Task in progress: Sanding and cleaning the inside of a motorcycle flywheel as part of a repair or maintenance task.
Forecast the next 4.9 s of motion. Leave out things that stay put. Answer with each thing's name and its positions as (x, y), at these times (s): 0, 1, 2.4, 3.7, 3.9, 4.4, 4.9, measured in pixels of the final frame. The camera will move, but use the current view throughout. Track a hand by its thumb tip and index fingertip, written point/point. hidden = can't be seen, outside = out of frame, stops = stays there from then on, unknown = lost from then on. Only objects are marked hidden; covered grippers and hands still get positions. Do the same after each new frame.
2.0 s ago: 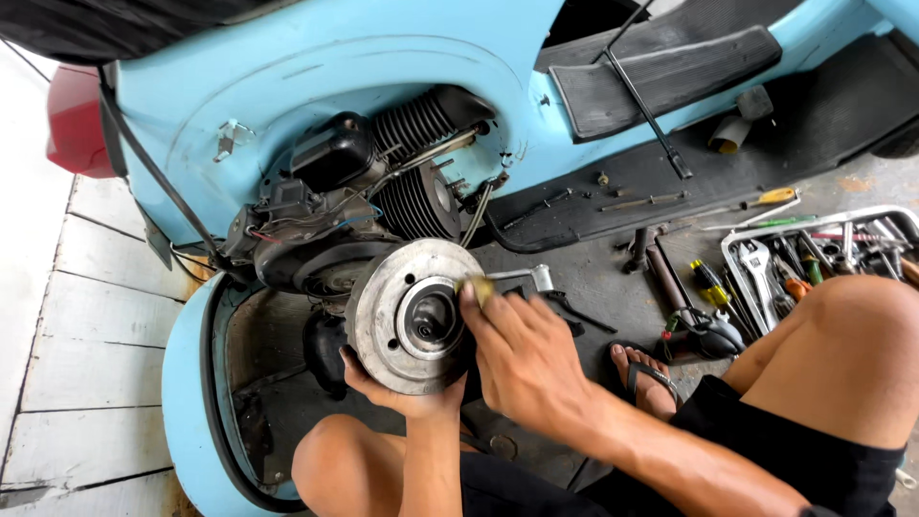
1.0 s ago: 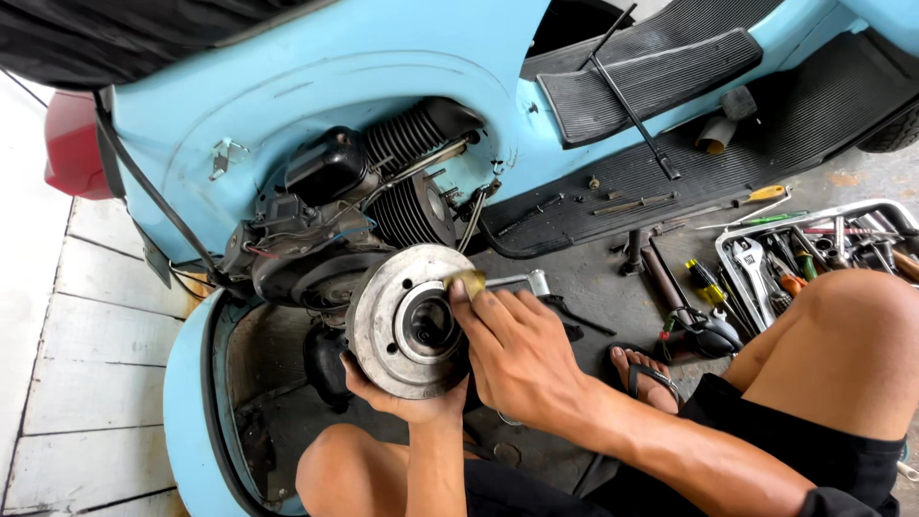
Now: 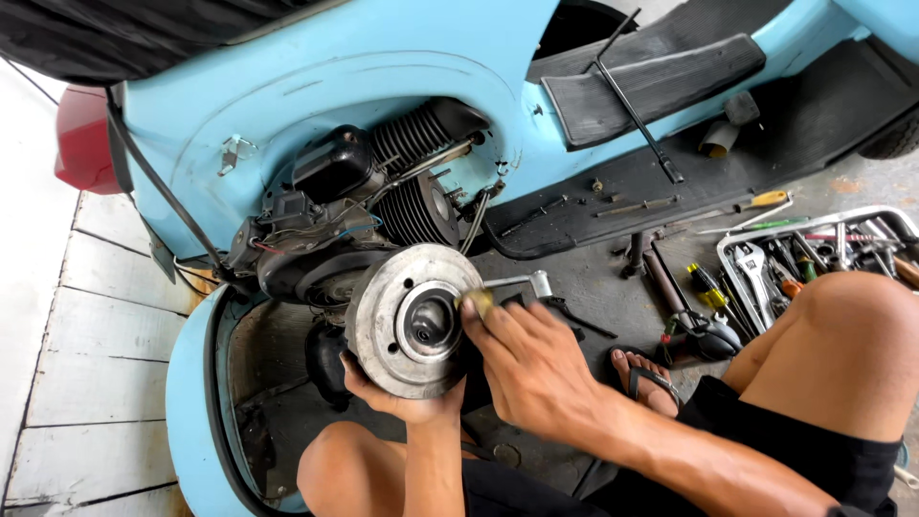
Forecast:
round finned metal cylinder head (flywheel-like): (416, 320) (427, 316) stops
left hand: (357, 348)/(370, 304) (363, 346)/(381, 300) (353, 335)/(380, 301) (360, 330)/(389, 294) (355, 331)/(390, 290) (352, 328)/(387, 293) (351, 336)/(386, 298)
right hand: (479, 343)/(463, 302) (490, 329)/(467, 309) (495, 340)/(480, 331) (488, 357)/(469, 348) (494, 337)/(472, 325) stops

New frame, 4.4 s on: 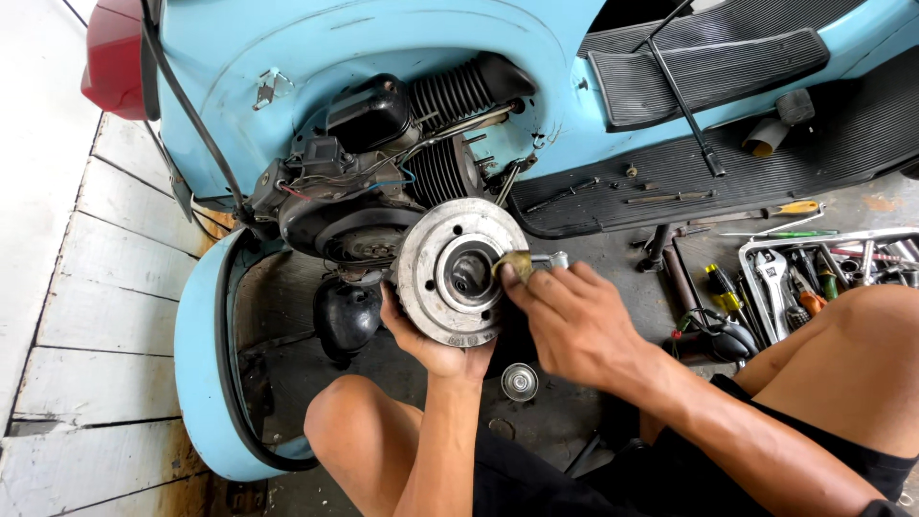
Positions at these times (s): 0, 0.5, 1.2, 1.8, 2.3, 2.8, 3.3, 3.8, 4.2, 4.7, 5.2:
folded yellow-backed sandpaper piece: (514, 264) (519, 267) (481, 302) (480, 258) (473, 278) (471, 277) (493, 231) (477, 280) (489, 243) (480, 274) (504, 228)
left hand: (383, 279)/(420, 248) (380, 287)/(418, 253) (392, 294)/(434, 256) (397, 296)/(435, 255) (401, 294)/(428, 256) (397, 286)/(428, 241) (397, 293)/(428, 250) (417, 275)/(461, 247) (392, 294)/(425, 256) (415, 279)/(449, 250) (390, 293)/(428, 256)
right hand: (524, 305)/(506, 293) (532, 305)/(507, 288) (499, 350)/(468, 314) (495, 299)/(468, 291) (494, 323)/(467, 312) (482, 327)/(466, 319) (508, 272)/(483, 261) (494, 327)/(469, 321) (506, 280)/(480, 272) (499, 324)/(472, 315) (515, 273)/(491, 257)

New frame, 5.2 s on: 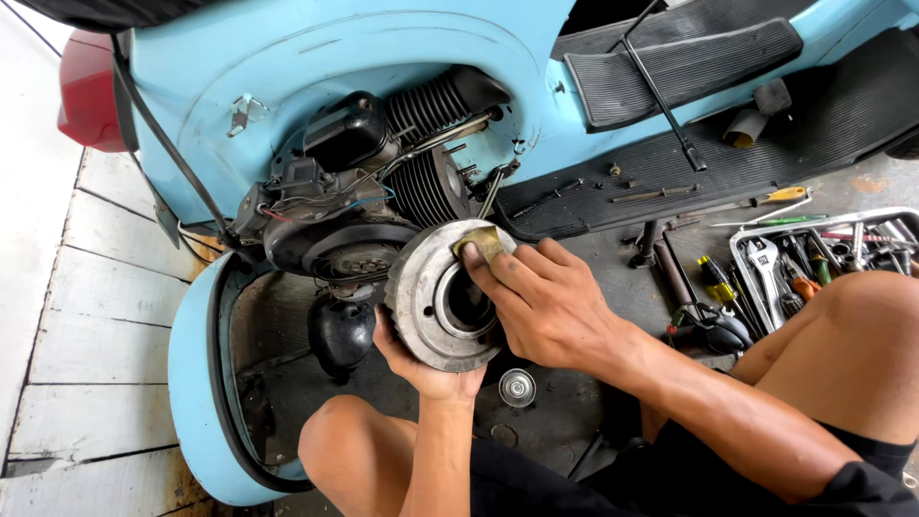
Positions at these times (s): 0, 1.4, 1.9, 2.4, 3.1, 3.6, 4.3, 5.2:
round finned metal cylinder head (flywheel-like): (448, 296) (438, 313) (385, 310) (392, 291) (446, 273) (471, 271) (445, 300) (455, 306)
folded yellow-backed sandpaper piece: (478, 243) (562, 314) (557, 333) (608, 211) (584, 203) stops
rolled gray sandpaper with yellow inside: (744, 128) (744, 128) (744, 128) (744, 128) (757, 121) (697, 131) (539, 292) (505, 316)
left hand: (374, 311)/(410, 272) (358, 338)/(386, 299) (366, 333)/(403, 295) (368, 309)/(409, 269) (402, 271)/(445, 234) (395, 287)/(439, 245) (364, 328)/(399, 276) (397, 340)/(420, 296)
right hand: (493, 286)/(470, 270) (582, 304)/(574, 303) (565, 333)/(558, 325) (599, 215)/(601, 208) (727, 119)/(783, 128) (686, 147)/(698, 121) (533, 321)/(536, 294) (525, 294)/(497, 308)

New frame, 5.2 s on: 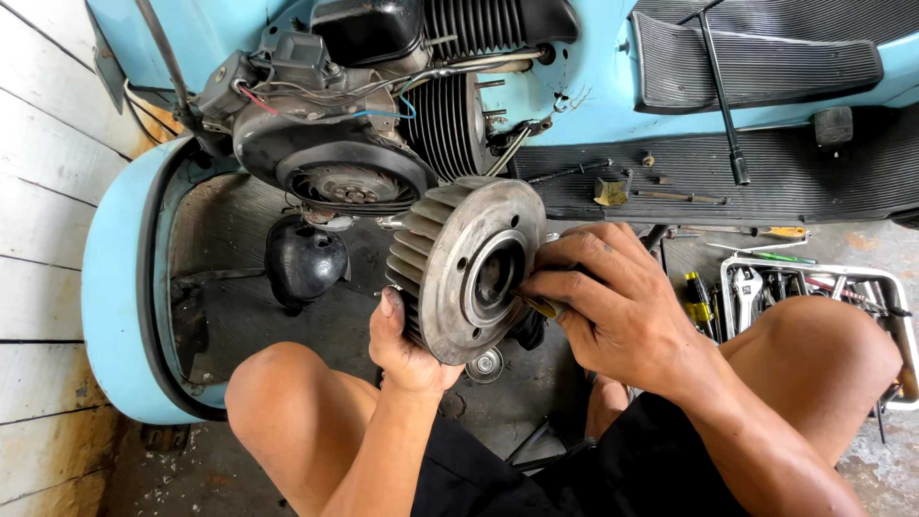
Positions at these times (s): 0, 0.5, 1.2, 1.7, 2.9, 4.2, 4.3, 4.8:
left hand: (391, 292)/(429, 246) (402, 309)/(433, 249) (404, 321)/(459, 221) (398, 310)/(428, 257) (400, 306)/(432, 246) (400, 306)/(434, 238) (401, 305)/(435, 246) (406, 315)/(437, 243)
right hand: (562, 276)/(529, 285) (547, 285)/(522, 298) (596, 277)/(532, 280) (546, 280)/(523, 295) (561, 269)/(523, 289) (583, 252)/(532, 271) (570, 267)/(524, 291) (569, 269)/(525, 285)

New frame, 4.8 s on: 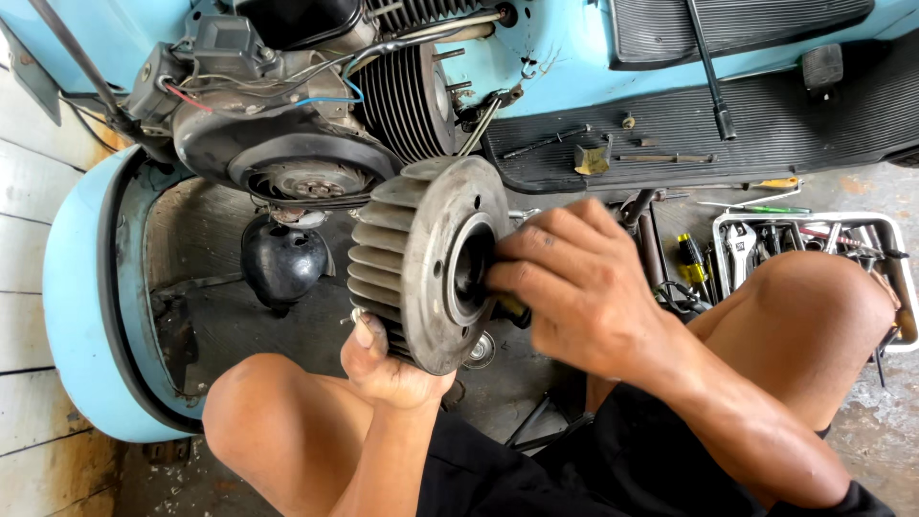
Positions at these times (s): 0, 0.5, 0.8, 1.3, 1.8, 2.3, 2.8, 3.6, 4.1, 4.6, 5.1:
round finned metal cylinder head (flywheel-like): (432, 263) (436, 265) (436, 262) (437, 261) (439, 263) (433, 262) (441, 276) (449, 261) (450, 250) (441, 252) (440, 252)
rolled gray sandpaper with yellow inside: (508, 303) (515, 288) (515, 299) (509, 303) (508, 303) (503, 302) (591, 234) (525, 300) (502, 294) (495, 304) (504, 289)
left hand: (367, 320)/(396, 238) (376, 336)/(431, 210) (367, 320)/(396, 251) (371, 326)/(435, 220) (371, 320)/(409, 241) (353, 319)/(410, 231) (330, 339)/(392, 243) (354, 320)/(421, 250) (364, 280)/(440, 224) (349, 293)/(421, 227) (353, 298)/(425, 217)
right hand: (537, 254)/(490, 276) (554, 245)/(502, 267) (543, 245)/(499, 280) (557, 268)/(493, 286) (549, 263)/(494, 285) (538, 256)/(485, 282) (576, 253)/(567, 239) (570, 249)/(504, 281) (520, 255)/(492, 276) (526, 255)/(480, 281) (527, 241)/(488, 263)

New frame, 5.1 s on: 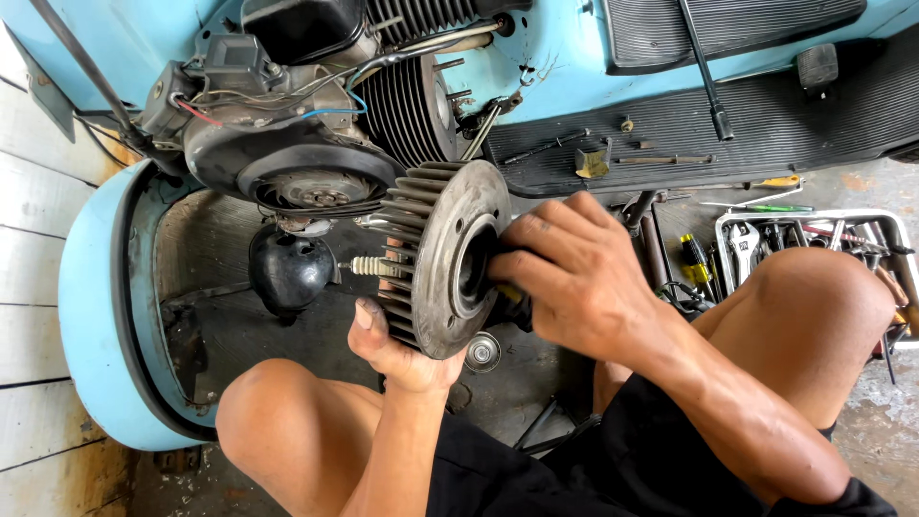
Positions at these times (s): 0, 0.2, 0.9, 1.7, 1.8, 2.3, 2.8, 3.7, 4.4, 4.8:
round finned metal cylinder head (flywheel-like): (445, 257) (443, 257) (438, 259) (428, 257) (427, 257) (431, 247) (433, 232) (437, 234) stops
rolled gray sandpaper with yellow inside: (508, 292) (509, 285) (526, 280) (494, 257) (499, 272) (488, 270) (495, 264) hidden hidden (526, 257)
left hand: (362, 303)/(430, 223) (358, 304)/(417, 226) (347, 305)/(388, 224) (338, 308)/(376, 228) (339, 308)/(375, 225) (347, 294)/(397, 216) (359, 273)/(393, 200) (377, 290)/(393, 199) (377, 293)/(387, 209) (377, 296)/(387, 209)
right hand: (530, 244)/(492, 267) (535, 250)/(492, 270) (552, 255)/(495, 275) (514, 288)/(488, 275) (510, 282)/(482, 275) (510, 272)/(485, 275) (503, 254)/(490, 265) (524, 246)/(494, 275) (533, 248)/(500, 272) (524, 254)/(490, 277)

